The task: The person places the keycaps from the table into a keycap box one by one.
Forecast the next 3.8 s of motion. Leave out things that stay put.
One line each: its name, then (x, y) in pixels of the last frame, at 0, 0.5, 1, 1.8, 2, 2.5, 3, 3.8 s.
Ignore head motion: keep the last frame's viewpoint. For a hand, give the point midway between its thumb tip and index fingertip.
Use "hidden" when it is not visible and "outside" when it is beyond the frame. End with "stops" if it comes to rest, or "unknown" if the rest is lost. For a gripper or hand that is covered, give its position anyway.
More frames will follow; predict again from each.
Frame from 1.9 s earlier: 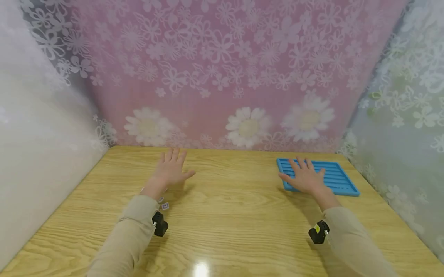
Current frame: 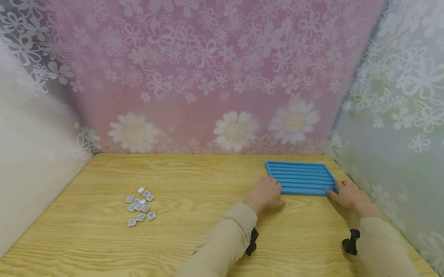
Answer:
blue slotted keycap tray: (302, 178) (301, 178) (289, 179) (263, 179) (255, 179) (236, 182) (225, 184) (218, 195)
left hand: (285, 195) (284, 197) (271, 194) (242, 192) (234, 192) (212, 195) (198, 200) (186, 216)
right hand: (333, 186) (334, 190) (322, 194) (298, 194) (290, 194) (272, 195) (262, 197) (259, 210)

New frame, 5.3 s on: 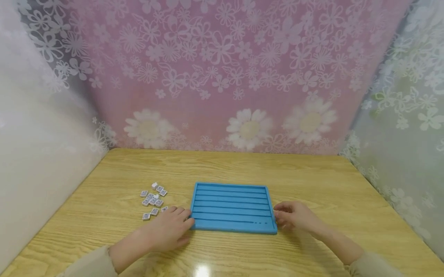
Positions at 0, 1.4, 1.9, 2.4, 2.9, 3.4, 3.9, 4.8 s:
small white keycap: (163, 192) (163, 192) (163, 192) (163, 192) (163, 193) (165, 190) (173, 185) (184, 185)
left hand: (196, 231) (183, 206) (171, 192) (171, 193) (171, 193) (173, 190) (182, 184) (192, 186)

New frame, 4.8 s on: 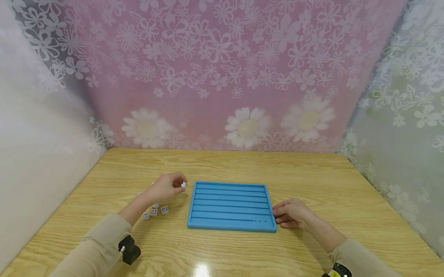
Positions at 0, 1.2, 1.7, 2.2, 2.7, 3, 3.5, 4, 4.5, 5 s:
small white keycap: (183, 185) (191, 183) (192, 183) (192, 181) (195, 182) (195, 181) (197, 182) (199, 185) stops
left hand: (191, 186) (199, 184) (200, 182) (200, 181) (201, 181) (201, 181) (204, 182) (206, 184) stops

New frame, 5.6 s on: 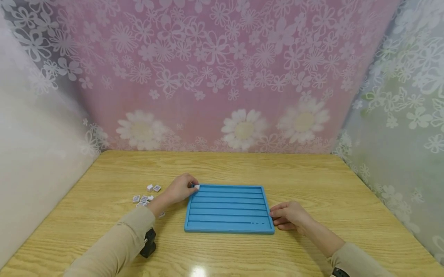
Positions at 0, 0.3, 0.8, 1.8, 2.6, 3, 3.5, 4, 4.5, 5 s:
left hand: (204, 187) (203, 187) (203, 187) (203, 188) (193, 182) (178, 182) (168, 196) (164, 202) (168, 212) (169, 211)

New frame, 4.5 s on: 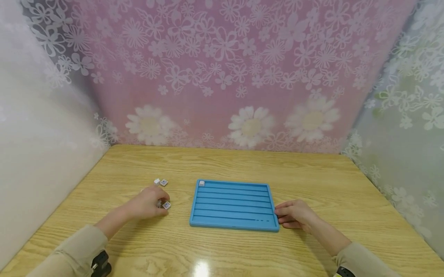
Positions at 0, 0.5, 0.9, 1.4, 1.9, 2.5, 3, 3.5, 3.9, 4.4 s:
small white keycap: (166, 205) (168, 204) (171, 200) (178, 192) (182, 190) (186, 186) (189, 182) (195, 181) (198, 180) (202, 180)
left hand: (174, 207) (176, 206) (178, 200) (185, 192) (191, 190) (195, 186) (197, 182) (203, 181) (206, 181) (209, 181)

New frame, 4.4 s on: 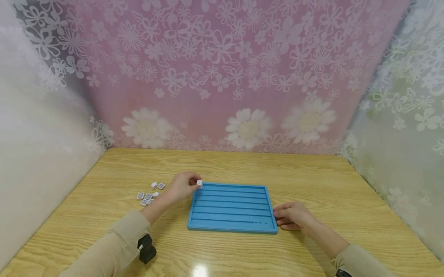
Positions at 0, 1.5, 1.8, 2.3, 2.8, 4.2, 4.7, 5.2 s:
left hand: (206, 183) (212, 186) (212, 186) (211, 186) (210, 184) (169, 181) stops

